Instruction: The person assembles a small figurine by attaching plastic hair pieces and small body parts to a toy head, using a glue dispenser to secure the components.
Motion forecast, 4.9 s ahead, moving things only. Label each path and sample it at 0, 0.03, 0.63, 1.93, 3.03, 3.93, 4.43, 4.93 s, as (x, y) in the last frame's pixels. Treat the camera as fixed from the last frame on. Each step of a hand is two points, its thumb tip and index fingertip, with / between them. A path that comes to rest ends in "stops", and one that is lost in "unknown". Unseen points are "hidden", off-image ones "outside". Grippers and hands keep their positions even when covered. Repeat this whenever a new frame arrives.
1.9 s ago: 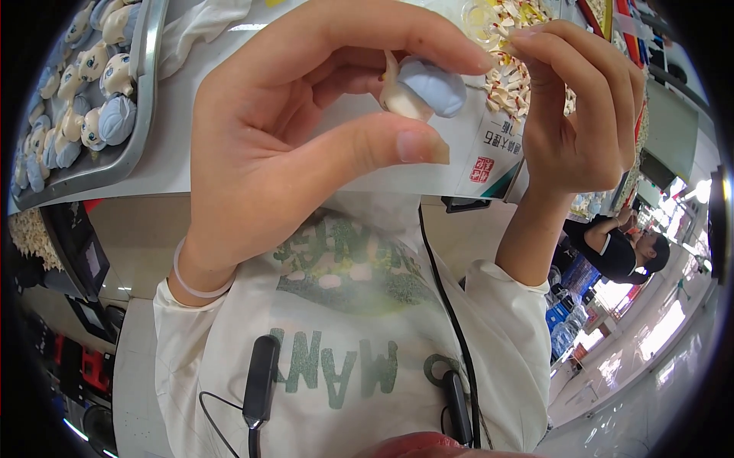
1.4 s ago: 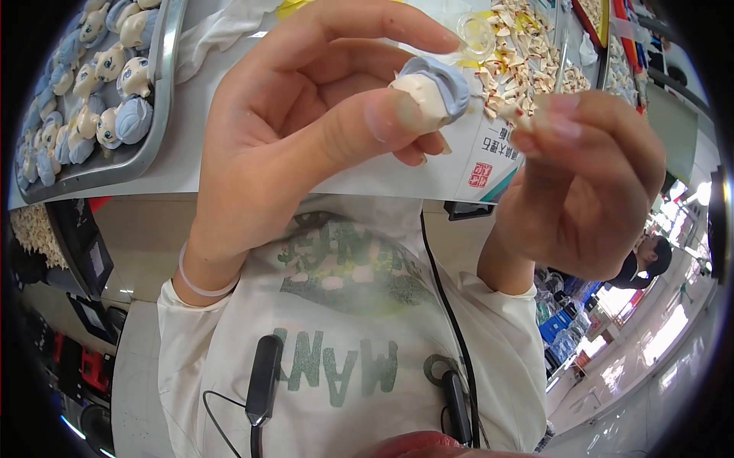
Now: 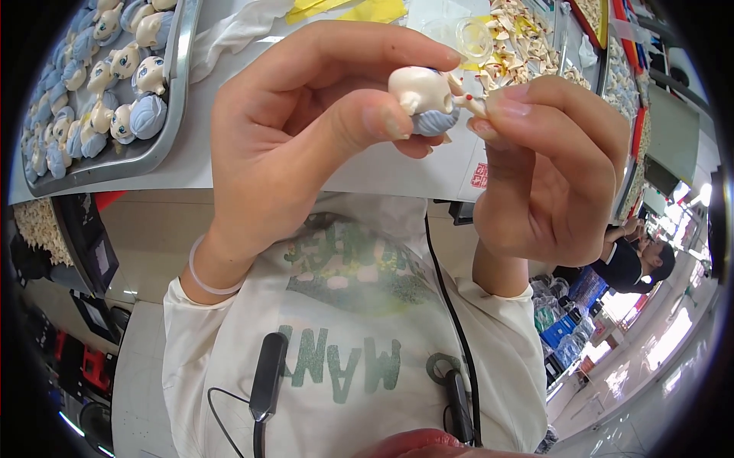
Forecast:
blue-haired toy head: (423, 100) (421, 99) (413, 100) (440, 185) (442, 178) (449, 165) (571, 163) (605, 165)
pointed toy ear with red earring: (471, 104) (470, 104) (442, 107) (461, 186) hidden (468, 171) hidden hidden
left hand: (421, 107)/(426, 48) (419, 107)/(425, 45) (413, 104)/(411, 52) (422, 186)/(445, 156) (412, 159)/(446, 148) (421, 168)/(454, 147) (432, 168)/(470, 174) (397, 153)/(447, 136)
right hand: (483, 104)/(519, 104) (482, 105)/(516, 104) (450, 114)/(477, 105) (465, 169)/(497, 164) unknown

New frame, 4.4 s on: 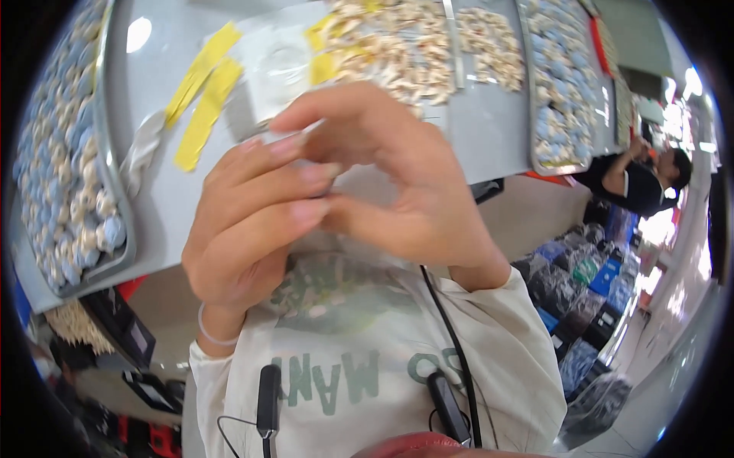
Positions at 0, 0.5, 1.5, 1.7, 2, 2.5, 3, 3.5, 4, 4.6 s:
blue-haired toy head: (497, 113) (563, 95) hidden hidden hidden hidden hidden hidden hidden hidden
blue-haired toy head: hidden hidden hidden hidden hidden hidden (68, 248) (68, 248) (66, 282) (232, 190)
left hand: (300, 200)/(307, 200) (273, 197)/(274, 176) (53, 250)/(37, 218) (82, 233)/(57, 208) (84, 252)/(66, 220) (81, 249)/(70, 224) (84, 251)/(72, 240) (88, 254)/(80, 248) (77, 271)/(56, 267) (267, 235)/(240, 173)
right hand: (311, 211)/(303, 122) (561, 95)/(559, 77) (563, 79)/(574, 54) (557, 72)/(566, 51) (510, 62)/(510, 51) (533, 51)/(531, 45) (532, 57)/(530, 54) (542, 65)/(540, 59) (555, 68)/(553, 59) (426, 37)/(428, 12)

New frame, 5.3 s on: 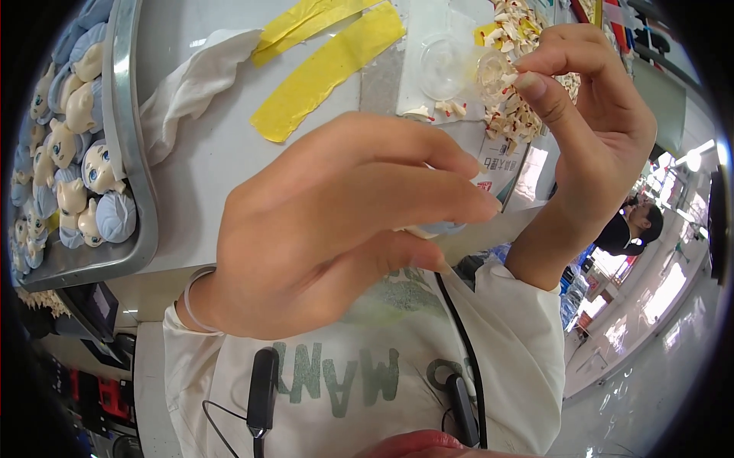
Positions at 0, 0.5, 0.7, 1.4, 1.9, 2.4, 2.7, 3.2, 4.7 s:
blue-haired toy head: (438, 227) (425, 197) (433, 204) (424, 216) (427, 221) (413, 169) (384, 181) (393, 158) (408, 164)
pointed toy ear with red earring: (512, 79) (555, 133) (511, 238) (443, 225) (446, 227) (404, 183) hidden hidden hidden
left hand: (424, 258)/(452, 202) (432, 251)/(438, 156) (440, 277)/(432, 155) (432, 275)/(426, 167) (447, 298)/(411, 142) (431, 245)/(405, 102) (400, 219)/(412, 133) (411, 196)/(423, 105) (417, 198)/(411, 101)
right hand: (524, 83)/(537, 65) (562, 139)/(580, 109) (517, 237)/(548, 192) (427, 229)/(475, 208) (564, 137)/(579, 115) (528, 87)/(531, 72) (544, 96)/(553, 91) (567, 100)/(576, 86) (598, 381)/(595, 377)

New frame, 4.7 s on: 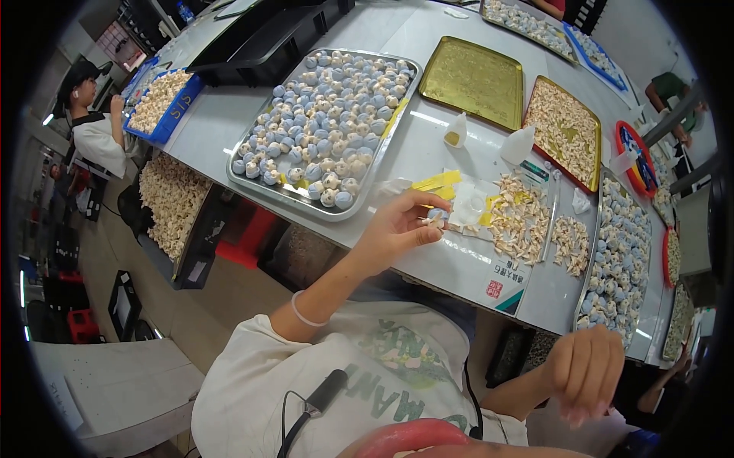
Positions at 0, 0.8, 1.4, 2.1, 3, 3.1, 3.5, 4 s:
blue-haired toy head: (436, 219) (433, 219) (422, 225) (428, 232) (433, 238) (434, 236) (435, 232) (435, 224)
pointed toy ear with red earring: hidden hidden (517, 299) (524, 281) (492, 212) stops
left hand: (438, 234)/(442, 206) (435, 232)/(442, 206) (423, 244)/(432, 216) (428, 252)/(430, 219) (435, 262)/(440, 227) (434, 262)/(440, 225) (437, 259)/(443, 218) (434, 231)/(442, 210)
right hand: (600, 404)/(596, 405) (525, 340)/(533, 335) (514, 301)/(521, 295) (524, 287)/(531, 282) (500, 212)/(501, 203) (501, 214)/(499, 206) (502, 213)/(495, 206) (494, 215)/(492, 208)

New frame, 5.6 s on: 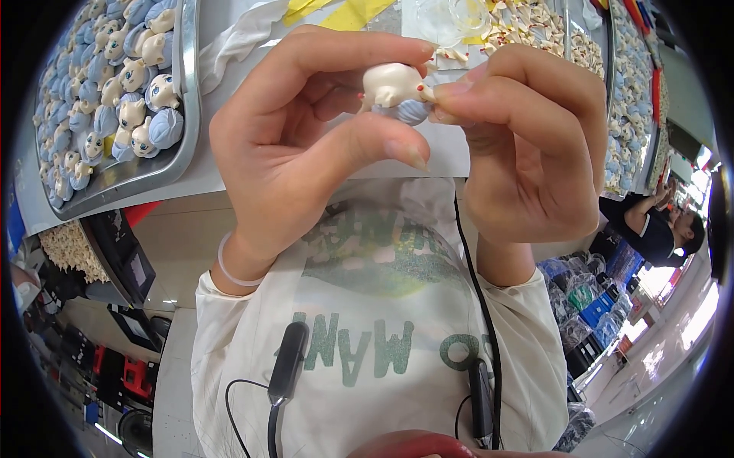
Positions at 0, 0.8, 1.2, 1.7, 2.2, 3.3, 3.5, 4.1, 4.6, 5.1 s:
blue-haired toy head: (396, 93) (407, 106) (410, 122) (414, 136) (409, 134) (632, 130) (639, 130) hidden hidden hidden
pointed toy ear with red earring: (427, 93) (433, 103) (445, 121) (438, 130) (436, 129) hidden hidden hidden hidden hidden
left hand: (432, 156)/(390, 37) (431, 154)/(406, 57) (428, 165)/(419, 82) (415, 149)/(426, 99) (404, 135)/(424, 96) (424, 131)/(443, 101) (401, 125)/(428, 103) (391, 117)/(422, 103) (394, 120)/(422, 108) (125, 172)/(104, 127)
right hand: (455, 85)/(473, 82) (448, 100)/(468, 92) (445, 123)/(476, 109) (444, 116)/(474, 109) (446, 113)/(472, 109) (628, 132)/(630, 122) (634, 131)/(636, 123) (629, 121)/(648, 117) (627, 114)/(645, 105) (633, 124)/(642, 118)

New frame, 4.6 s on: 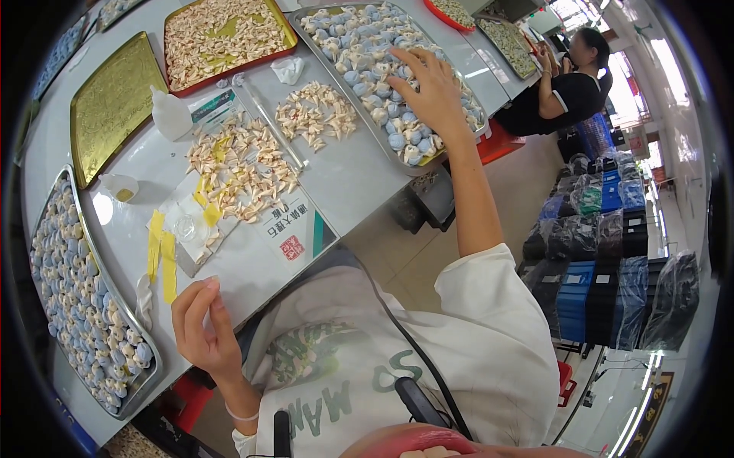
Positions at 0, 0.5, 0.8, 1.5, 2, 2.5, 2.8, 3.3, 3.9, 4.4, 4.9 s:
blue-haired toy head: hidden hidden hidden hidden hidden hidden hidden (114, 373) (138, 376) (183, 296) (184, 293)
pointed toy ear with red earring: hidden hidden hidden hidden hidden hidden hidden (325, 115) (328, 101) (335, 140) (300, 171)
left hand: (211, 297)/(211, 286) (135, 369)/(119, 356) (116, 357)/(92, 339) (114, 339)/(94, 319) (109, 335)/(93, 322) (122, 363)/(106, 345) (115, 367)/(104, 355) (114, 373)/(105, 365) (148, 389)/(129, 375) (178, 310)/(182, 269) (172, 306)/(181, 264)
right hand: (395, 82)/(400, 54) (409, 80)/(412, 63) (405, 86)/(406, 66) (351, 107)/(346, 96) (340, 115)/(338, 110) (342, 106)/(336, 98) (328, 116)/(318, 107) (331, 114)/(325, 107) (339, 101)/(328, 94) (340, 141)/(334, 127) (309, 177)/(296, 159)

